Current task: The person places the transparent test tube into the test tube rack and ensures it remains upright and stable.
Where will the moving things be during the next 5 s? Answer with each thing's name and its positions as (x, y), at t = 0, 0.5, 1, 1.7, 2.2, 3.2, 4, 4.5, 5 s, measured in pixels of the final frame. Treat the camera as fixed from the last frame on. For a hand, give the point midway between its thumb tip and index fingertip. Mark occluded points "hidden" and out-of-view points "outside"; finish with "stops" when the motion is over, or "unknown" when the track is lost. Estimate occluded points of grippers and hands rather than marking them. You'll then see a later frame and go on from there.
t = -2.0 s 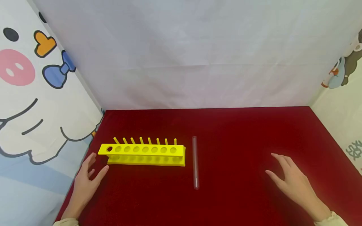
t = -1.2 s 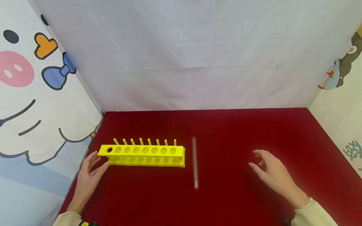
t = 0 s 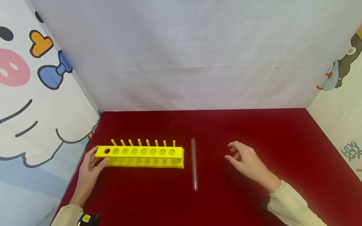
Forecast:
right hand: (222, 150) (214, 148) (206, 148) (200, 149) (196, 149) (189, 150) (189, 151) (190, 150) (191, 149)

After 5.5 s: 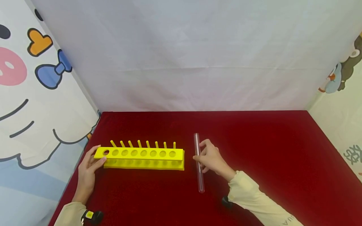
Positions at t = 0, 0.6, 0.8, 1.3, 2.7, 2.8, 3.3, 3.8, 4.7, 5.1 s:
transparent test tube: (199, 163) (199, 161) (199, 161) (199, 160) (199, 153) (199, 153) (199, 149) (199, 147) (197, 144) (196, 143)
right hand: (193, 149) (193, 148) (193, 147) (193, 147) (194, 142) (194, 142) (194, 141) (194, 140) stops

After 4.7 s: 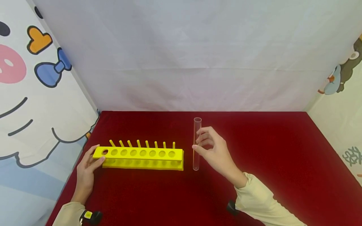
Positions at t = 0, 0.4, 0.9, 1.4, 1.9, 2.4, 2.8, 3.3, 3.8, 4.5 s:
transparent test tube: (197, 144) (195, 143) (195, 141) (194, 139) (193, 136) (188, 134) (184, 134) (180, 133) (175, 133) (172, 132)
right hand: (192, 139) (191, 139) (192, 137) (190, 136) (189, 134) (184, 132) (180, 131) (176, 131) (172, 131) (169, 130)

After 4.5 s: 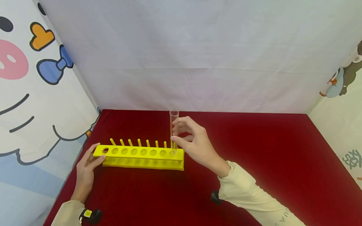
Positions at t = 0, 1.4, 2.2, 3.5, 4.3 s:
transparent test tube: (174, 132) (172, 137) (172, 141) (172, 145) (172, 145)
right hand: (171, 130) (169, 135) (168, 139) (169, 143) (168, 143)

